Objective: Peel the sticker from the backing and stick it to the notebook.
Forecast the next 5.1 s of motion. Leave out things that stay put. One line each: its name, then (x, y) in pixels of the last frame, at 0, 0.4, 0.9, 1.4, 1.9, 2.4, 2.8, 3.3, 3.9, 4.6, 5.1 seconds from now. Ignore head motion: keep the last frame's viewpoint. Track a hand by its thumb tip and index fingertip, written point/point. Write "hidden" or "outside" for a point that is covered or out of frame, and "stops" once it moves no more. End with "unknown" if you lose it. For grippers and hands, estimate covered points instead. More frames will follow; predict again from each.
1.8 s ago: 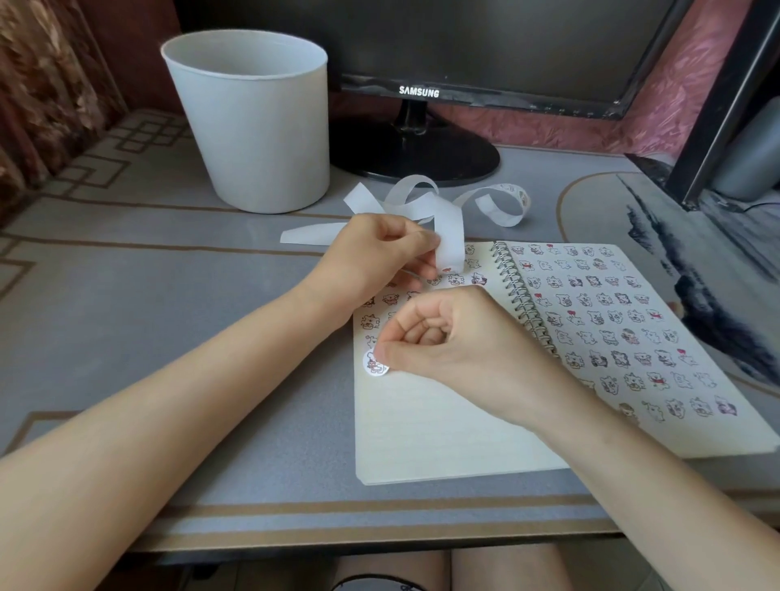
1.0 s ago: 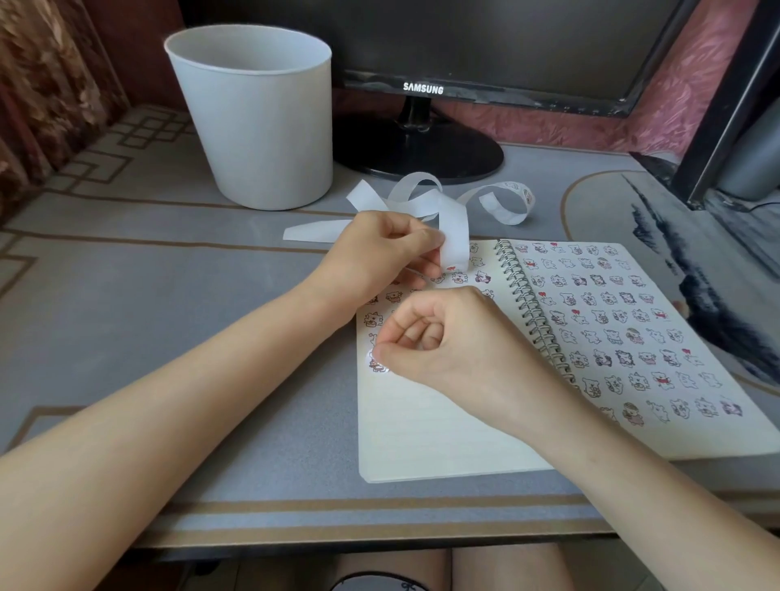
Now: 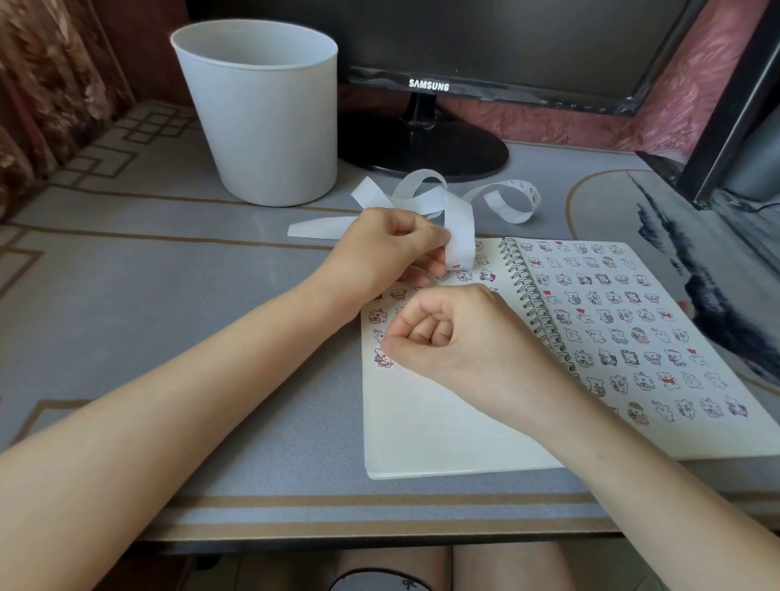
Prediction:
white sticker backing strip: (458, 218) (459, 219) (458, 219) (461, 216) (471, 203) (458, 195) (466, 210) stops
round cartoon sticker with red heart: hidden hidden hidden (460, 255) (471, 240) (469, 247) (468, 249) (429, 342) (414, 357) stops
left hand: (449, 233)/(444, 253) (449, 234)/(445, 254) (448, 233)/(443, 255) (447, 220)/(448, 243) (462, 216)/(464, 238) (466, 228)/(467, 240) (460, 229)/(460, 245) (458, 233)/(452, 251) stops
right hand: (384, 345)/(390, 350) (383, 344)/(391, 349) (384, 336)/(393, 335) (480, 237)/(487, 226) (481, 238)/(489, 219) (475, 241)/(473, 234) (476, 240)/(476, 243) (421, 330)/(427, 329) (403, 343)/(413, 349) stops

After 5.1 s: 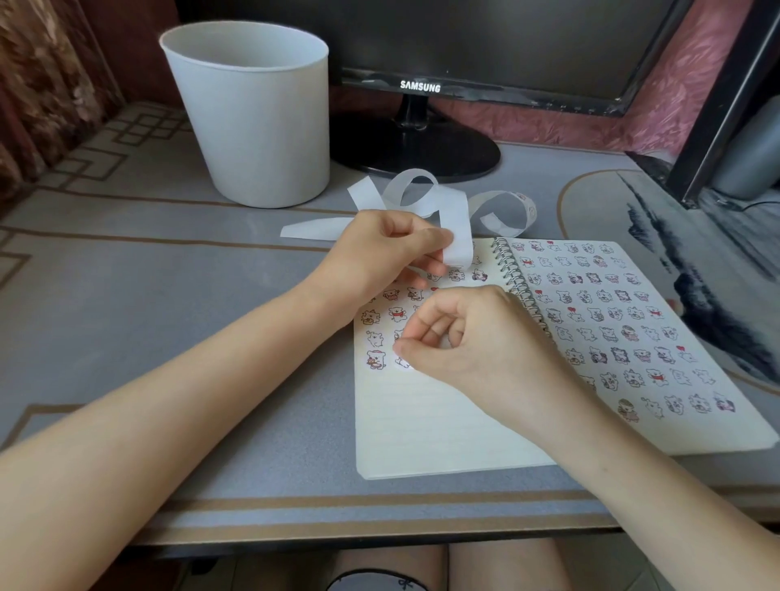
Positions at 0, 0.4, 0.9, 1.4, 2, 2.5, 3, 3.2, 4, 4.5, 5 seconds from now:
white sticker backing strip: (453, 212) (454, 213) (453, 212) (450, 210) (456, 207) (459, 199) (470, 205) (461, 208) (458, 213) stops
round cartoon sticker: hidden hidden hidden hidden (458, 250) (465, 248) (465, 255) (460, 250) (434, 356) stops
left hand: (453, 236)/(444, 254) (453, 237)/(444, 255) (451, 236)/(444, 253) (447, 225)/(443, 245) (447, 203)/(449, 235) (459, 229)/(462, 243) (460, 238)/(461, 250) (452, 232)/(453, 249) (455, 235)/(447, 254) stops
right hand: (391, 343)/(406, 345) (390, 345)/(411, 337) (393, 337)/(414, 321) (467, 247)/(474, 243) (466, 250)/(471, 236) (472, 240)/(469, 233) (466, 249)/(472, 247) (468, 242)/(473, 244) (425, 345)/(433, 343) (422, 344)/(431, 347) (420, 344)/(435, 349)

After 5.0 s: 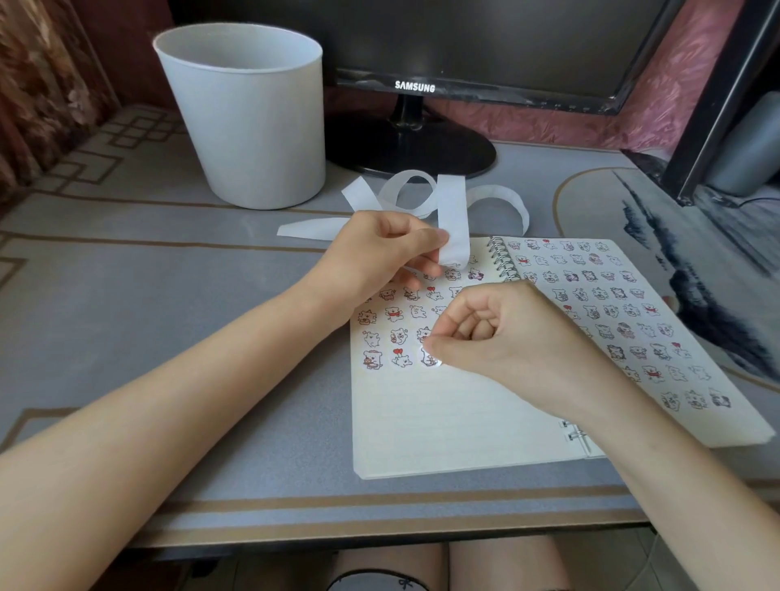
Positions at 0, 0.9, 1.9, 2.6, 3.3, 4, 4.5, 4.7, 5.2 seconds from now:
round cartoon sticker: hidden hidden (462, 245) (462, 251) (459, 350) (457, 354) stops
left hand: (450, 234)/(443, 254) (446, 234)/(440, 255) (455, 227)/(460, 241) (455, 230)/(453, 252) (450, 238)/(442, 257) stops
right hand: (417, 344)/(432, 349) (420, 336)/(435, 316) (477, 237)/(466, 228) (472, 244)/(474, 246) (450, 339)/(458, 340) (446, 342)/(458, 345) (443, 343)/(456, 347) (443, 345)/(455, 347) (444, 343)/(462, 330)

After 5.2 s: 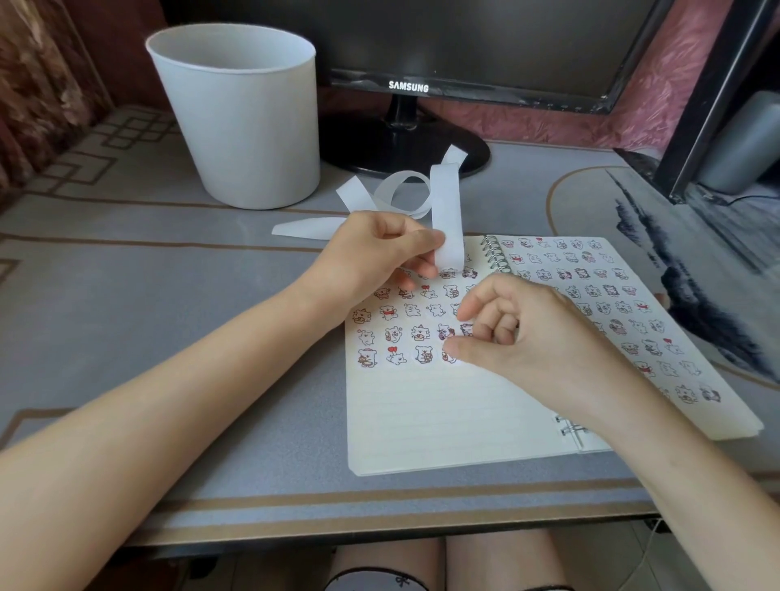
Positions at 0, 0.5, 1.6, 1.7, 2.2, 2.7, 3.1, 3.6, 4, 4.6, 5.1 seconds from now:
round cartoon sticker: hidden hidden (450, 267) (454, 261) (460, 256) (460, 256) (459, 257) (482, 349) (479, 350) stops
left hand: (445, 236)/(437, 257) (444, 236)/(436, 255) (442, 225)/(437, 246) (442, 216)/(441, 244) (452, 240)/(455, 248) (452, 243)/(457, 248) (444, 244)/(444, 254) stops
right hand: (438, 341)/(456, 328) (435, 333)/(456, 320) (450, 258)/(463, 241) (456, 250)/(468, 236) (464, 243)/(466, 231) (463, 249)/(466, 245) (469, 255)/(471, 256) (476, 339)/(479, 332) (467, 344)/(476, 339) (467, 343)/(478, 344) (468, 345)/(480, 345)

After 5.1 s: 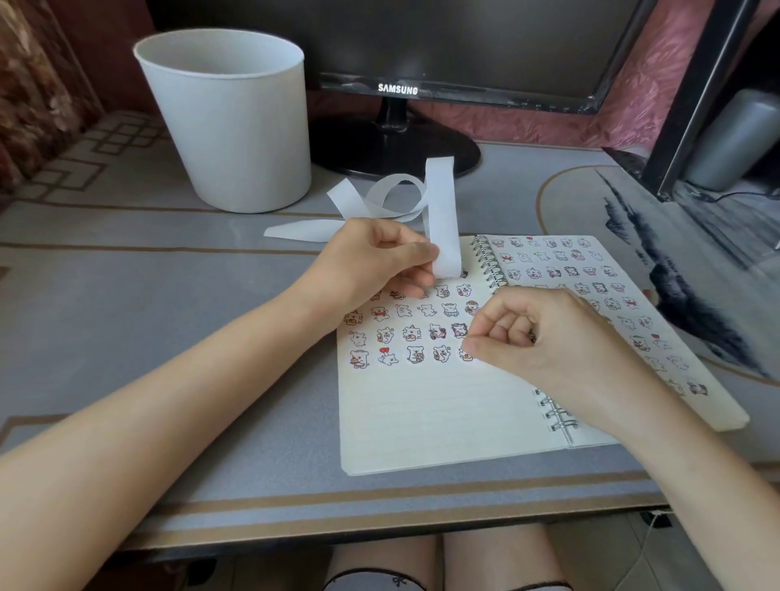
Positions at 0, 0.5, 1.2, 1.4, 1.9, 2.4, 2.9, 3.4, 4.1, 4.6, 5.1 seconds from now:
round cartoon sticker with red bow: hidden hidden hidden hidden (452, 252) (454, 256) (456, 259) (453, 259) (495, 345) stops
left hand: (435, 250)/(434, 260) (435, 252)/(434, 262) (434, 242)/(434, 257) (436, 237)/(436, 251) (438, 215)/(443, 236) (449, 240)/(452, 251) (448, 243)/(450, 253) (444, 241)/(439, 257) (440, 249)/(437, 263) stops
right hand: (459, 344)/(470, 344) (466, 327)/(475, 322) (458, 245)/(466, 231) (451, 263)/(458, 248) (455, 253)/(460, 244) (462, 253)/(460, 246) (462, 251)/(466, 252) (459, 260)/(462, 260) (486, 335)/(494, 334) stops

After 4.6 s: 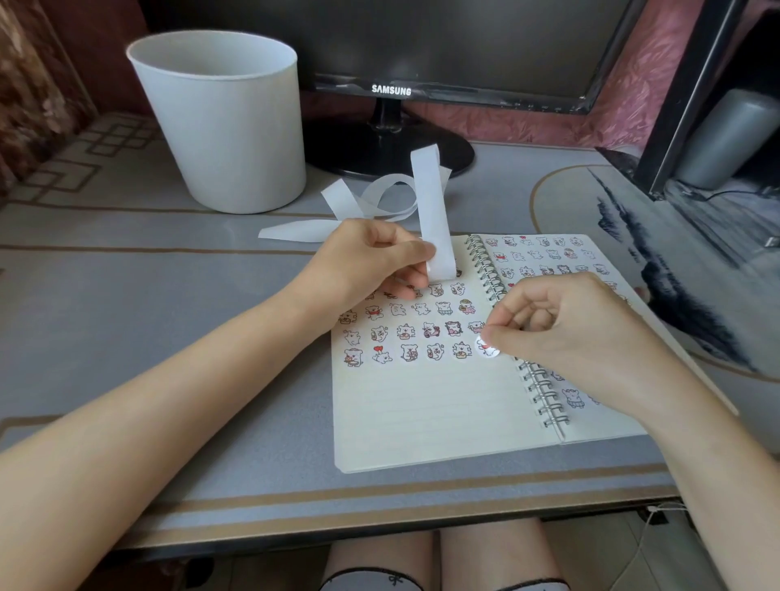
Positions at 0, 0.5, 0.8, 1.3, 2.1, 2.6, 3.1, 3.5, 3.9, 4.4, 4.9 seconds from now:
round cartoon sticker: hidden hidden hidden hidden hidden (431, 261) (439, 239) (441, 244) (438, 249) (366, 367) (356, 382)
left hand: (431, 248)/(429, 261) (433, 248)/(431, 262) (434, 248)/(430, 262) (432, 248)/(430, 262) (432, 248)/(428, 263) (420, 219)/(420, 239) (419, 204)/(429, 229) (433, 231)/(440, 240) (430, 234)/(432, 246) (423, 236)/(422, 249) (423, 237)/(422, 254)
right hand: (475, 334)/(487, 337) (476, 335)/(484, 335) (476, 336)/(489, 337) (481, 323)/(488, 308) (485, 328)/(484, 310) (437, 236)/(448, 222) (447, 233)/(444, 223) (442, 236)/(444, 228) (442, 241)/(447, 242) (364, 357)/(367, 354) (349, 367)/(358, 373)

